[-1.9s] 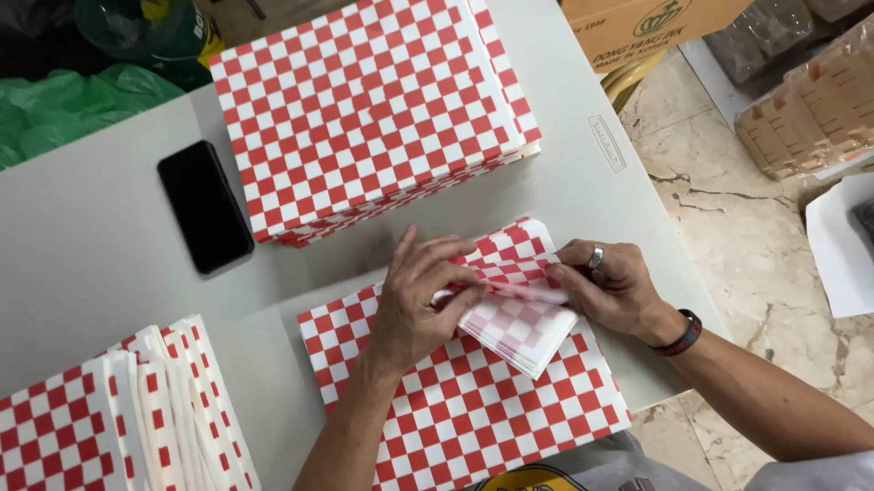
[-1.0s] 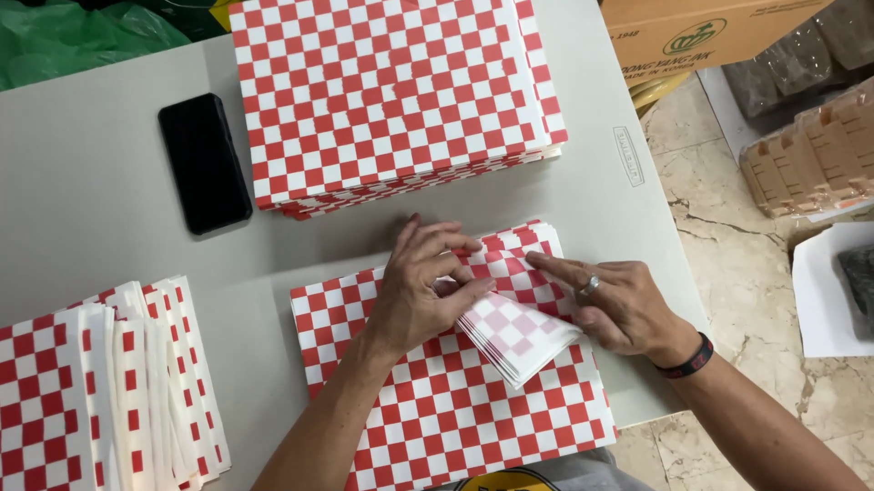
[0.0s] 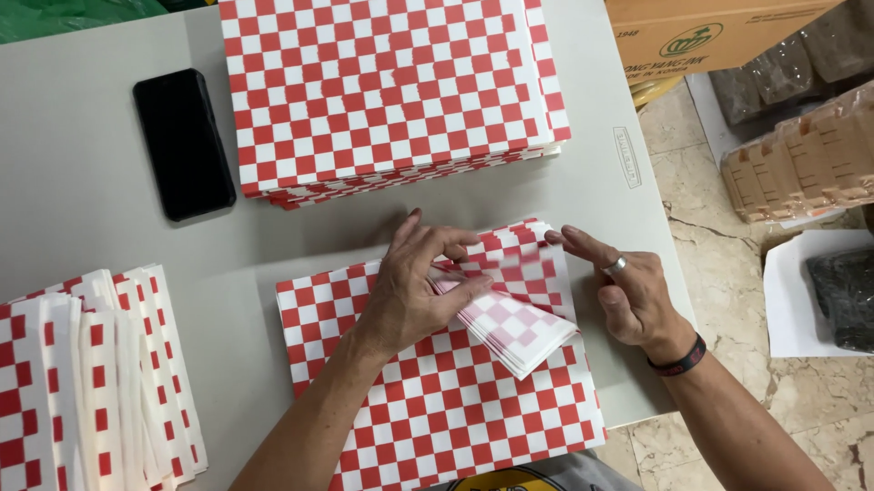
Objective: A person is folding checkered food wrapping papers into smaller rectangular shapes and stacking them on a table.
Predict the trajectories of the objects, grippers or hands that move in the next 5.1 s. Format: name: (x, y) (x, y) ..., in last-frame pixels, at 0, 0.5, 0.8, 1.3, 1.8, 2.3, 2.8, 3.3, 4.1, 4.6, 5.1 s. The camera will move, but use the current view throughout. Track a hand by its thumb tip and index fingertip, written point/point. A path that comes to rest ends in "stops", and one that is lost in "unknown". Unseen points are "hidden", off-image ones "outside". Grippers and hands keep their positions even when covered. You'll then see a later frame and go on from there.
left hand: (489, 286)/(477, 245) (491, 279)/(464, 289) (490, 282)/(466, 285) (487, 284)/(459, 293) (492, 287)/(475, 278) (487, 289)/(480, 285) (492, 287)/(465, 287) (489, 272)/(463, 293) (497, 285)/(465, 296) (496, 285)/(478, 278) (494, 275)/(466, 290)
right hand: (615, 293)/(569, 230) (583, 293)/(546, 237) (597, 296)/(561, 233) (578, 288)/(546, 233) (636, 342)/(581, 268) (603, 289)/(573, 248) (576, 289)/(550, 242) (617, 318)/(565, 250) (607, 297)/(566, 235) (595, 313)/(554, 246) (586, 296)/(554, 240)

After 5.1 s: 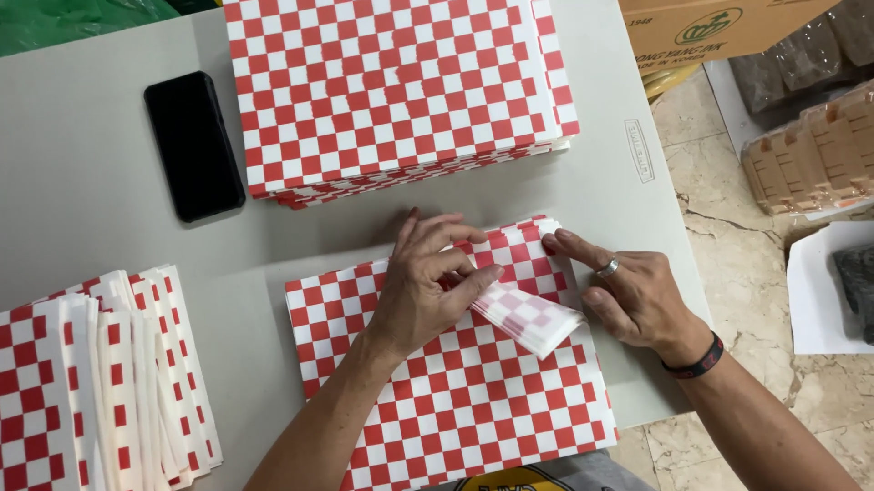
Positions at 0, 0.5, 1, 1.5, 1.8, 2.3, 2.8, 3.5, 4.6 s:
left hand: (499, 273)/(472, 288) (498, 281)/(481, 254) (498, 274)/(472, 287) (501, 278)/(476, 274) (498, 272)/(470, 288) (497, 267)/(467, 290) (498, 269)/(473, 278) (498, 264)/(471, 286) (496, 266)/(468, 286)
right hand: (594, 293)/(562, 236) (614, 296)/(580, 232) (595, 292)/(563, 239) (611, 291)/(574, 230) (595, 296)/(559, 240) (607, 288)/(568, 230) (599, 301)/(559, 241) (595, 293)/(558, 241) (592, 316)/(553, 254)

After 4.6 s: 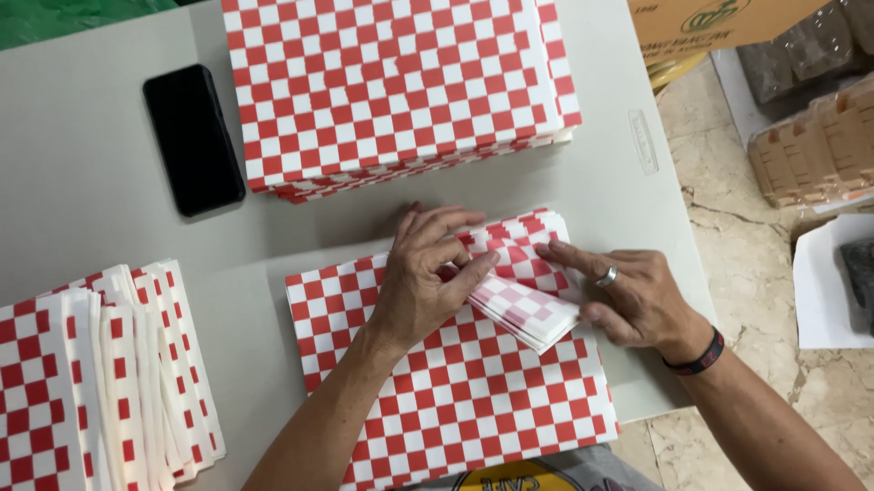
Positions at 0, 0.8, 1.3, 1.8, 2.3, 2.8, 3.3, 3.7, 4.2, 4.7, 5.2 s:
left hand: (495, 259)/(467, 280) (497, 260)/(469, 281) (492, 256)/(468, 286) (496, 261)/(468, 278) (495, 260)/(464, 282) (498, 265)/(475, 242) (502, 272)/(487, 267) (494, 268)/(491, 265) (490, 270)/(497, 258) (486, 271)/(499, 262) (484, 272)/(491, 270)
right hand: (591, 309)/(553, 246) (595, 289)/(559, 233) (611, 289)/(572, 227) (594, 304)/(556, 242) (600, 285)/(564, 229) (611, 292)/(572, 227) (607, 283)/(564, 231) (571, 276)/(557, 276) (578, 253)/(564, 281) (568, 261)/(553, 269) (560, 264)/(561, 277)

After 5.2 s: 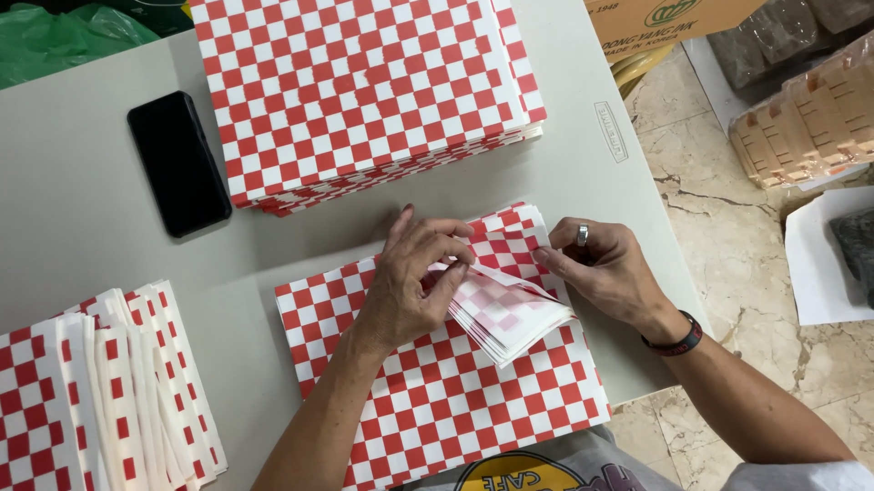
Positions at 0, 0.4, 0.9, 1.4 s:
bunch of red-and-white checkered wrapping papers: (505, 314) (506, 311) (498, 280) (500, 300)
left hand: (465, 267)/(471, 264) (463, 265)/(470, 265) (458, 246)/(458, 266) (476, 266)/(452, 277)
right hand: (539, 254)/(541, 267) (536, 256)/(544, 269) (597, 293)/(538, 250) (555, 281)/(523, 235)

